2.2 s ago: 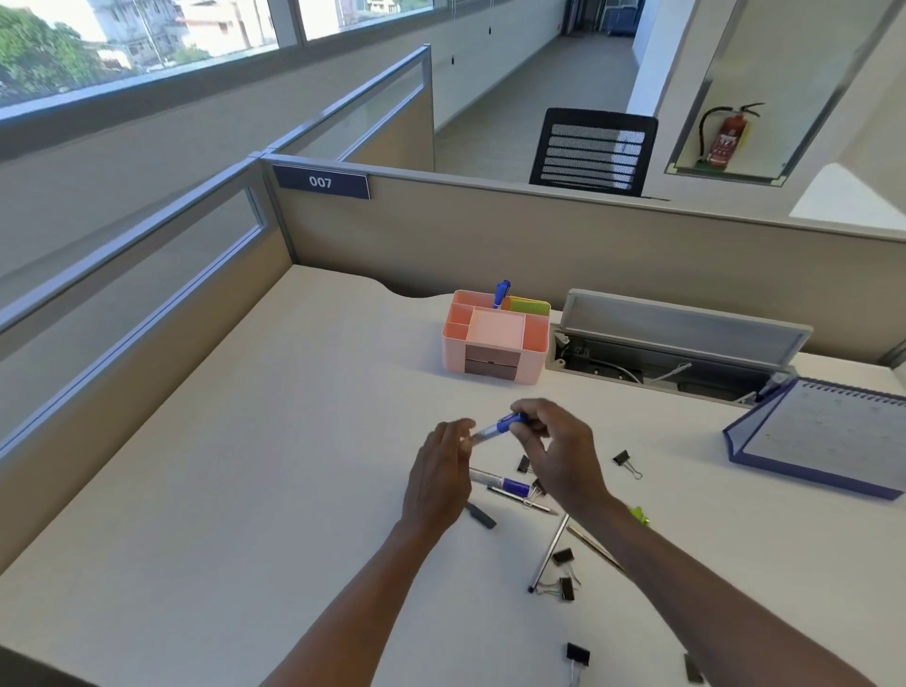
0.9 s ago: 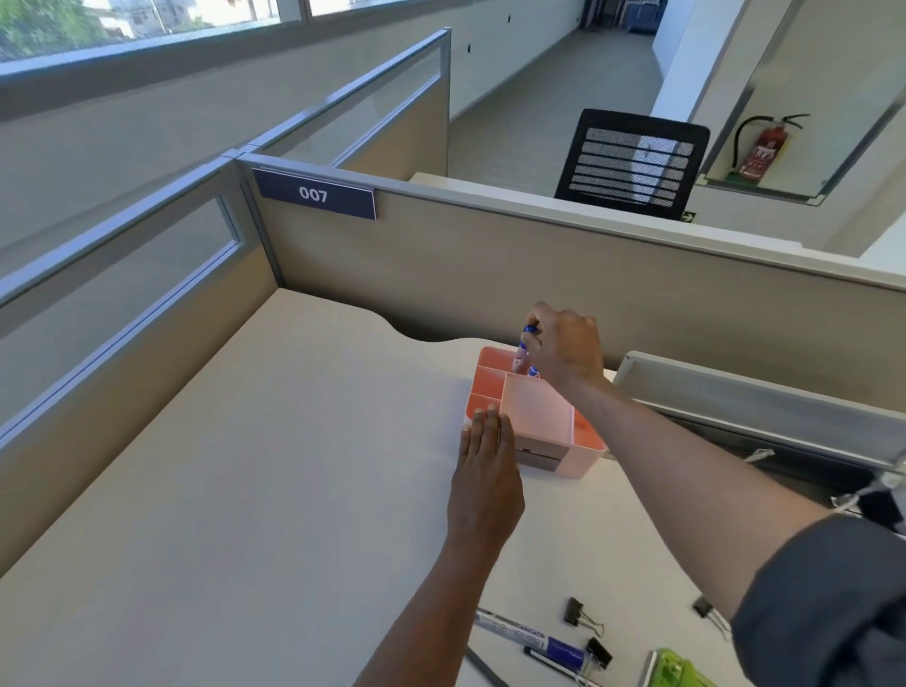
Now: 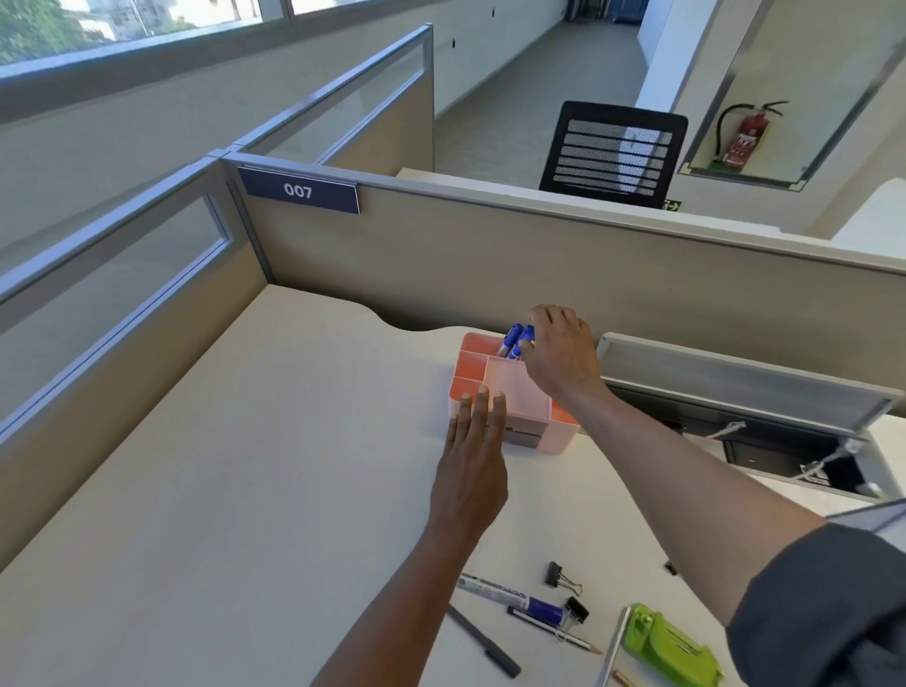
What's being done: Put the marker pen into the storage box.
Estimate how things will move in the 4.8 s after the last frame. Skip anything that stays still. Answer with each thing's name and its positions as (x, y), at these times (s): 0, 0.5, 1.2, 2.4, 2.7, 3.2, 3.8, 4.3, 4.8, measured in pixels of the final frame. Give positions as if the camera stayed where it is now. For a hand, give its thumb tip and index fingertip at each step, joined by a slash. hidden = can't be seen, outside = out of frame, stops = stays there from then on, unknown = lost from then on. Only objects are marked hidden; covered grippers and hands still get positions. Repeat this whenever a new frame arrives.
blue-capped marker pen: (511, 599) (511, 599) (525, 602) (526, 488) (549, 366) (520, 339) (510, 345) stops
left hand: (496, 455)/(497, 396) (501, 533)/(512, 504) (484, 608)/(501, 598) (483, 509)/(497, 475) (484, 445)/(490, 395) (498, 452)/(492, 393) (502, 453)/(491, 393) (500, 452)/(489, 394) (504, 461)/(501, 411)
right hand: (532, 342)/(535, 329) (550, 455)/(552, 427) (568, 624)/(565, 589) (562, 489)/(558, 477) (584, 359)/(584, 360) (538, 323)/(534, 326) (520, 338)/(517, 335) (526, 346)/(525, 317) (587, 393)/(587, 358)

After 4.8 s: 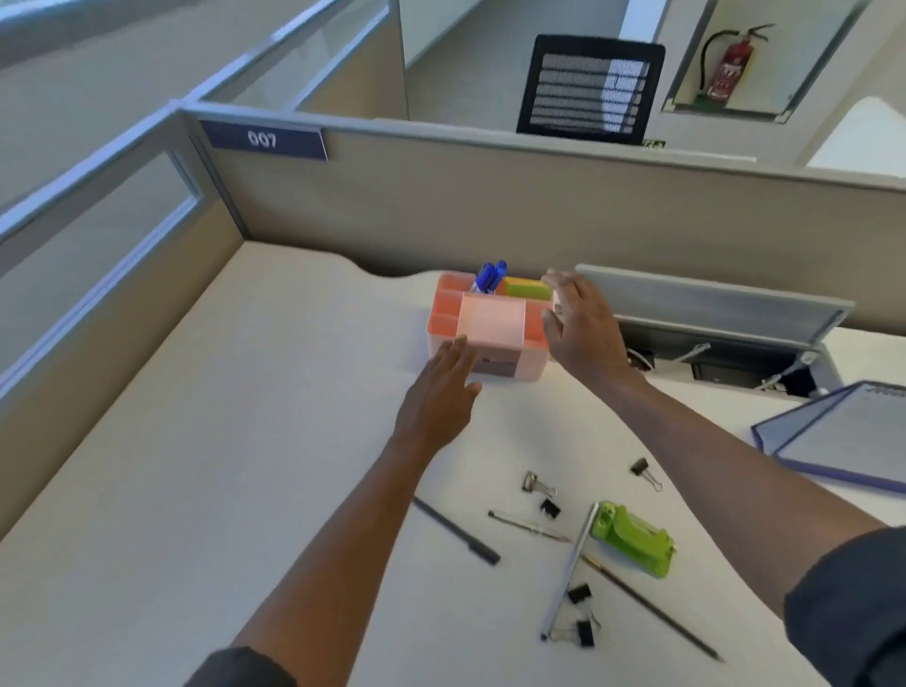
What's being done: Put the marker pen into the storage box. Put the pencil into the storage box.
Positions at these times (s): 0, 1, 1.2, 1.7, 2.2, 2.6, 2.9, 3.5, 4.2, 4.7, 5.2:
long black pencil: (653, 608) (653, 608) (653, 608) (670, 626) (688, 646) (679, 587) (618, 521) (515, 336) (456, 274) (436, 294) (436, 292)
left hand: (479, 390)/(475, 345) (591, 589)/(599, 568) (626, 633)/(647, 611) (655, 647)/(665, 647) (656, 644)/(680, 649) (659, 597)/(671, 600) (609, 542)/(611, 535) (481, 411)/(471, 369) (468, 388)/(455, 332) stops
right hand: (554, 322)/(553, 289) (658, 616)/(653, 564) (689, 650)/(680, 597) (722, 668)/(705, 617) (720, 674)/(714, 624) (747, 616)/(740, 612) (673, 534)/(667, 530) (549, 298)/(554, 291) (460, 235)/(464, 232) (433, 263)/(435, 260) (439, 274)/(445, 261)

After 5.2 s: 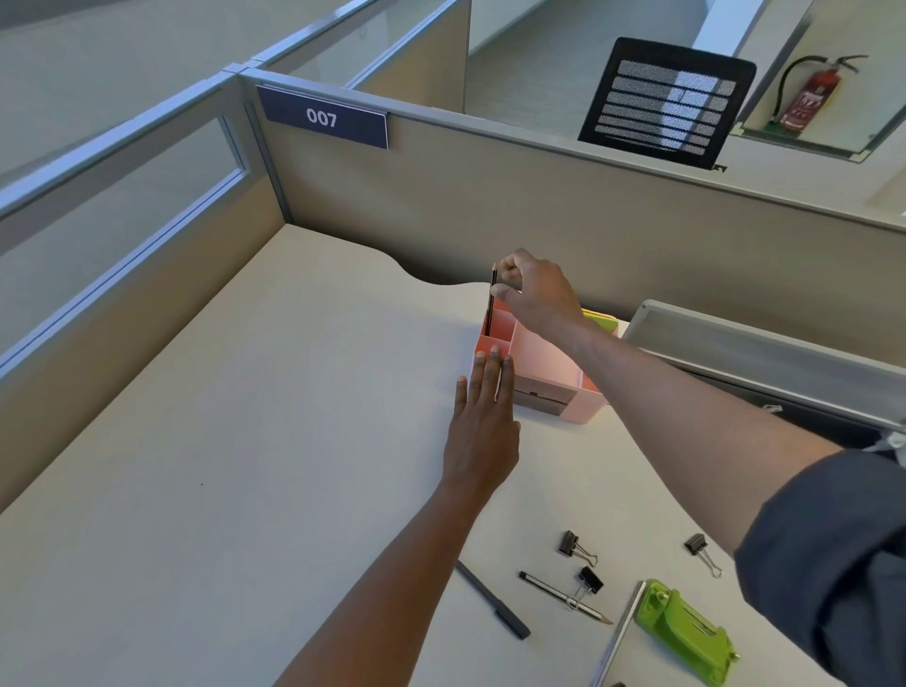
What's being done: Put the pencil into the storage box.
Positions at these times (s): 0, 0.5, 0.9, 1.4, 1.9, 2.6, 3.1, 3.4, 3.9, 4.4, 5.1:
long silver and blue pencil: (619, 639) (619, 639) (619, 639) (619, 639) (606, 644) (609, 633) (610, 589) (601, 510) (592, 328) (525, 304) (522, 308)
left hand: (512, 421)/(503, 358) (495, 457)/(492, 413) (487, 568)/(501, 540) outside outside outside (580, 671)/(569, 675) (557, 564)/(546, 563) (507, 413)/(505, 361) (494, 410)/(499, 352) (495, 410)/(499, 351)
right hand: (498, 287)/(506, 272) (528, 372)/(528, 338) (556, 530)/(549, 498) outside/(632, 660) outside outside/(659, 676) (652, 570)/(667, 540) (651, 494)/(664, 471) (647, 299)/(656, 285) (545, 264)/(546, 256) (547, 278)/(551, 266)

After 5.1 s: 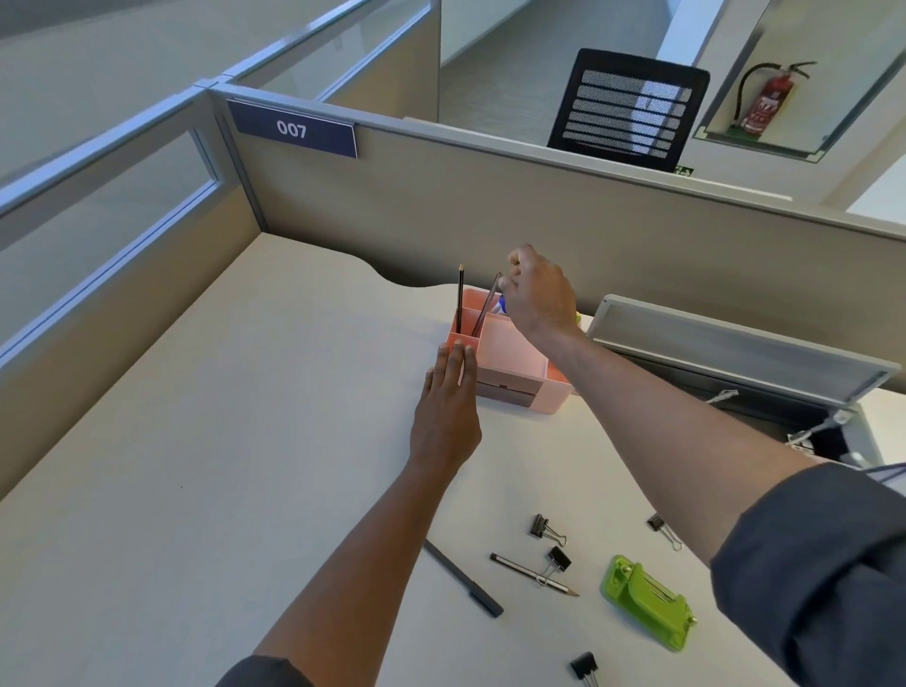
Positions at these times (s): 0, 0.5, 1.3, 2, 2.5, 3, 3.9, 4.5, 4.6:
short silver pencil: (535, 575) (535, 575) (535, 575) (542, 560) (523, 452) (505, 326) (473, 324) stops
left hand: (466, 402)/(466, 346) (469, 428)/(464, 385) (499, 574)/(510, 565) (497, 554)/(510, 553) (487, 466)/(493, 467) (477, 386)/(476, 350) (471, 391)/(467, 349) stops
right hand: (509, 275)/(512, 264) (559, 336)/(565, 314) (588, 538)/(577, 512) (583, 542)/(579, 526) (559, 437)/(562, 429) (531, 300)/(532, 296) (471, 309)/(472, 311) (478, 319)/(474, 322) (481, 326)/(478, 327)

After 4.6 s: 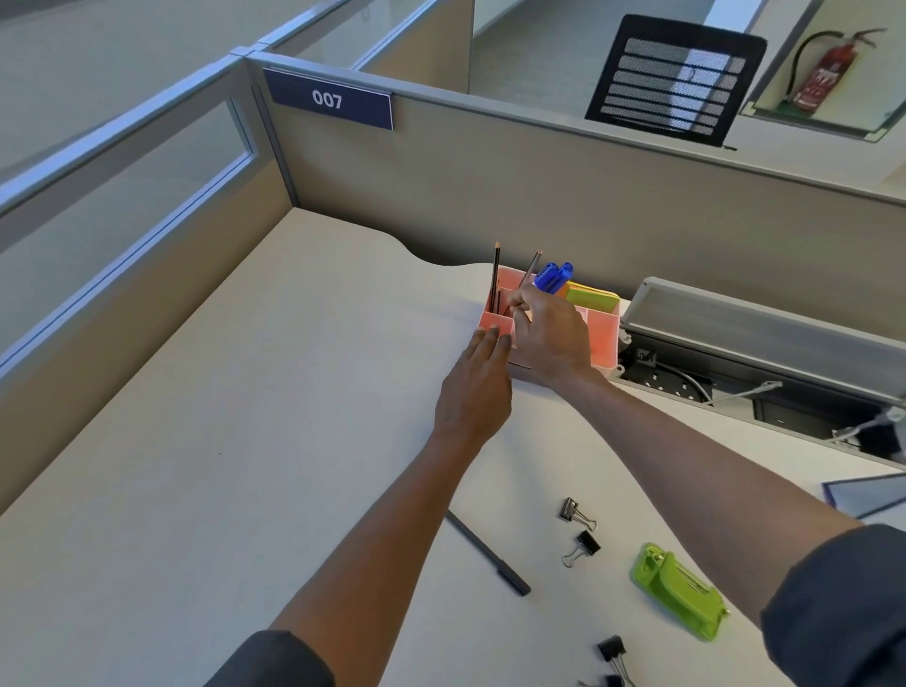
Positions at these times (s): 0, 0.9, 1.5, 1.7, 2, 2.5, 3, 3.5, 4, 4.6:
dark grey pen: (486, 551) (486, 551) (504, 586) (516, 582) (532, 560) (543, 415) (531, 299) (505, 316) (510, 314) (514, 317)
left hand: (507, 372)/(503, 329) (478, 568)/(519, 540) (478, 579)/(491, 580) (483, 577)/(494, 574) (508, 558)/(516, 558) (527, 423)/(526, 417) (490, 381)/(483, 323) (487, 384)/(480, 323) (489, 387)/(482, 325) (518, 401)/(504, 342)
right hand: (518, 306)/(514, 308) (553, 545)/(536, 522) (555, 603)/(541, 580) (552, 596)/(541, 578) (554, 572)/(544, 572) (577, 399)/(573, 392) (553, 275)/(559, 270) (507, 302)/(512, 301) (518, 305)/(523, 292) (602, 361)/(602, 336)

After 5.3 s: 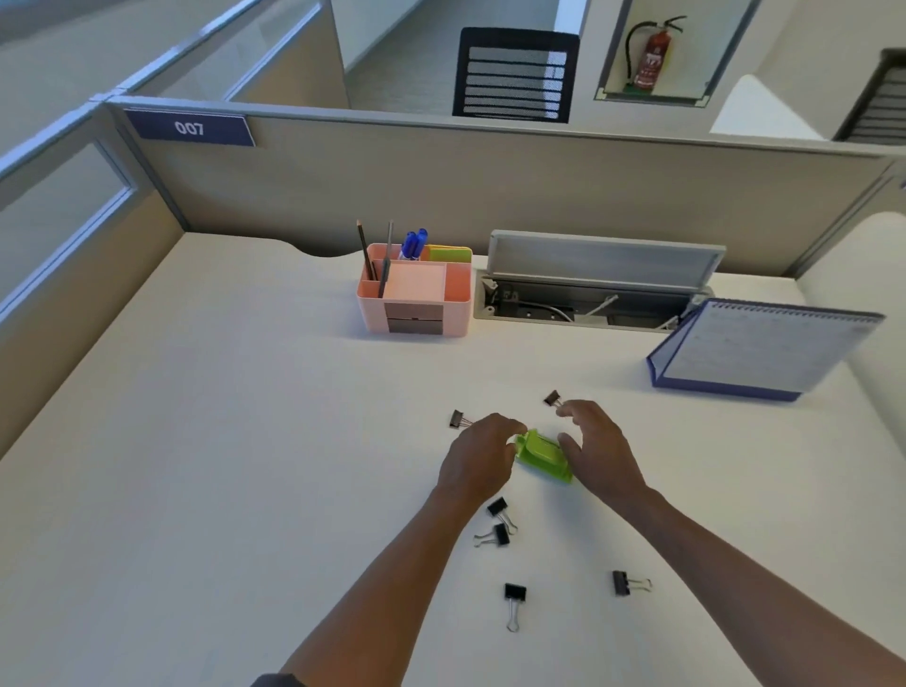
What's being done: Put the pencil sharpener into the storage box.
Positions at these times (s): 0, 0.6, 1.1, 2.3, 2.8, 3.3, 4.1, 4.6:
green hole punch: (544, 456) (557, 462) (558, 454) (533, 369) (478, 276) (461, 271) (457, 276) (456, 281)
left hand: (512, 447)/(526, 428) (531, 455)/(549, 441) (523, 445)/(546, 433) (504, 382)/(509, 364) (430, 331)/(426, 283) (419, 340)/(413, 291) (420, 347)/(413, 294) (412, 348)/(407, 302)
right hand: (569, 443)/(561, 419) (582, 480)/(576, 453) (568, 475)/(571, 449) (538, 355)/(547, 343) (475, 262)/(486, 250) (454, 254)/(469, 241) (451, 274)/(454, 273) (464, 273)/(464, 260)

